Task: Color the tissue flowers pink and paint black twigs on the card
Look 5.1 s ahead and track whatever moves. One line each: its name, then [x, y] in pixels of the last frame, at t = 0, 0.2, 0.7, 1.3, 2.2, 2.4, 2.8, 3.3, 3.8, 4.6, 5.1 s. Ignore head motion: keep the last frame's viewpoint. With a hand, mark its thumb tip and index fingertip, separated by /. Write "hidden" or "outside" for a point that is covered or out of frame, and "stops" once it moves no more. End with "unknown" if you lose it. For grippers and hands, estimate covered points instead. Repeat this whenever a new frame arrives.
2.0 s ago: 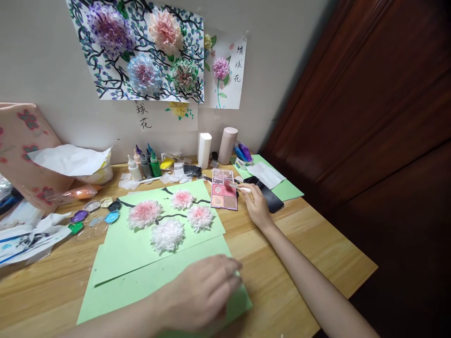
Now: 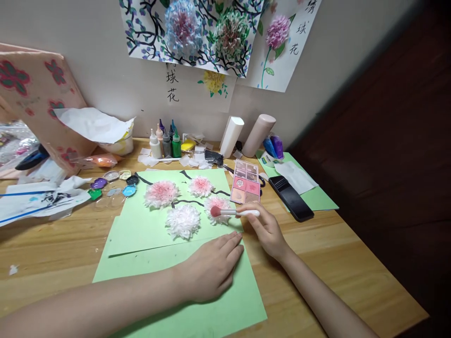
white-handled makeup brush: [235, 213] [243, 208] [269, 189] [274, 192] [264, 192] [238, 214] [251, 208] [262, 188] [261, 193] [262, 203] [247, 206]
right hand: [248, 214]/[238, 211] [252, 213]/[245, 209] [276, 192]/[270, 188] [279, 192]/[274, 191] [276, 200]/[270, 193] [251, 216]/[243, 212] [260, 213]/[251, 210] [270, 195]/[264, 188] [268, 196]/[262, 192] [268, 204]/[262, 202] [257, 212]/[248, 208]

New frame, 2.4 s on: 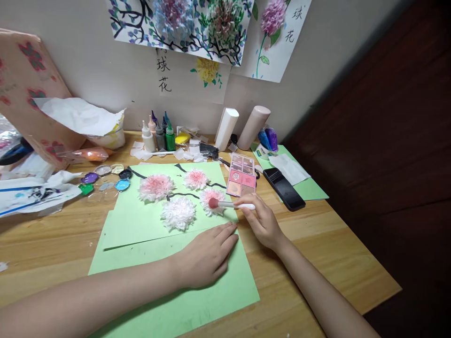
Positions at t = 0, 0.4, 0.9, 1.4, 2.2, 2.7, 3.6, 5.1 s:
white-handled makeup brush: [232, 205] [244, 198] [256, 180] [255, 184] [255, 193] [241, 196] [251, 182] [266, 185]
right hand: [245, 206]/[237, 203] [253, 203]/[244, 200] [264, 185]/[257, 179] [261, 187]/[256, 183] [261, 195]/[255, 192] [250, 202]/[242, 198] [256, 187]/[250, 181] [272, 185]/[267, 185]

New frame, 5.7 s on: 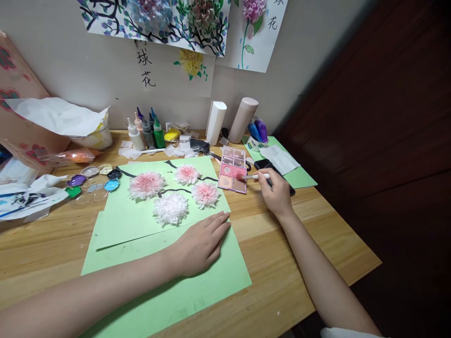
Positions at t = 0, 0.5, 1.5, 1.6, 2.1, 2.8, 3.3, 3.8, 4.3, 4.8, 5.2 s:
white-handled makeup brush: [253, 177] [252, 173] [247, 178] [243, 176] [171, 190] [222, 159] [232, 168] [235, 170] [238, 173] [241, 171] [226, 169]
right hand: [259, 175]/[255, 176] [259, 174]/[254, 172] [254, 183]/[248, 179] [253, 179]/[246, 176] [170, 185]/[173, 188] [225, 154]/[224, 158] [231, 161]/[233, 165] [230, 169]/[232, 174] [234, 171]/[236, 176] [237, 168]/[240, 175] [230, 165]/[227, 168]

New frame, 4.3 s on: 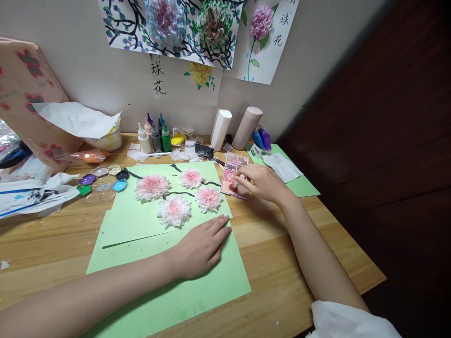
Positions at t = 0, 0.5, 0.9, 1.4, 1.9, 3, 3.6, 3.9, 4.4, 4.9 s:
pink blush palette with clear lid: [234, 175] [234, 175] [234, 175] [234, 175] [234, 175] [232, 166] [147, 150] [157, 159] [158, 163] [154, 162]
white-handled makeup brush: [241, 179] [244, 177] [230, 175] [184, 209] [224, 175] [240, 175] [154, 188] [162, 188] [168, 201] [178, 202]
left hand: [220, 246]/[232, 231] [220, 246]/[233, 230] [221, 247]/[233, 231] [219, 249]/[228, 241] [222, 240]/[230, 229] [225, 159]/[221, 166] [131, 147]/[123, 164] [143, 153]/[132, 168] [146, 157]/[138, 172] [142, 154]/[134, 170]
right hand: [237, 177]/[240, 182] [240, 174]/[244, 181] [234, 172]/[231, 174] [191, 208]/[187, 206] [241, 179]/[232, 174] [259, 175]/[250, 175] [172, 189]/[161, 186] [176, 194]/[172, 191] [177, 200]/[175, 201] [182, 200]/[184, 205]

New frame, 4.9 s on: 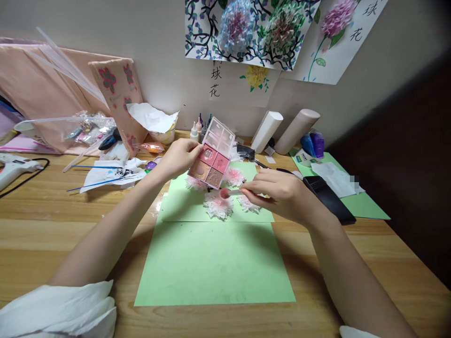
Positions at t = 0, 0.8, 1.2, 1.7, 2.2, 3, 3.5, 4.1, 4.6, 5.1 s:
pink blush palette with clear lid: [214, 154] [215, 157] [217, 159] [213, 169] [215, 170] [218, 173] [218, 170] [213, 168] [215, 168] [216, 165]
white-handled makeup brush: [239, 192] [240, 182] [241, 162] [234, 191] [232, 182] [232, 181] [232, 178] [235, 191] [228, 189] [231, 196]
right hand: [245, 190]/[243, 196] [244, 177]/[243, 183] [253, 172]/[249, 166] [242, 196]/[229, 191] [242, 193]/[230, 186] [240, 189]/[231, 184] [240, 190]/[230, 183] [240, 193]/[234, 192] [236, 197]/[227, 192] [236, 202]/[229, 200]

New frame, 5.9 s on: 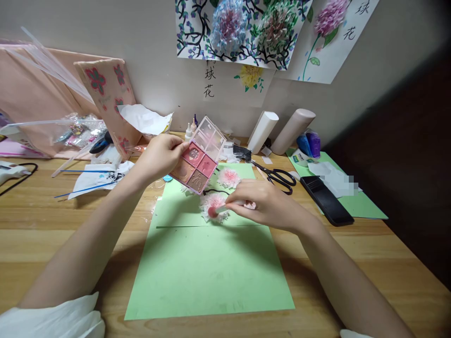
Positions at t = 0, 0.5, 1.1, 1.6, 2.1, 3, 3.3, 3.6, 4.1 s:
pink blush palette with clear lid: [200, 155] [207, 173] [209, 179] [204, 174] [208, 174] [215, 175] [211, 174] [210, 178] [208, 182]
white-handled makeup brush: [231, 207] [225, 183] [225, 190] [229, 199] [225, 195] [218, 185] [222, 183] [220, 184] [225, 194]
left hand: [191, 145]/[184, 160] [197, 156]/[188, 167] [201, 161]/[193, 173] [195, 157]/[189, 169] unknown
right hand: [230, 203]/[231, 206] [234, 191]/[231, 187] [234, 197]/[231, 195] [233, 202]/[238, 207] [225, 194]/[227, 198] [226, 195]/[218, 189] [232, 191]/[225, 187] [231, 191]/[223, 187] [230, 197]/[223, 195]

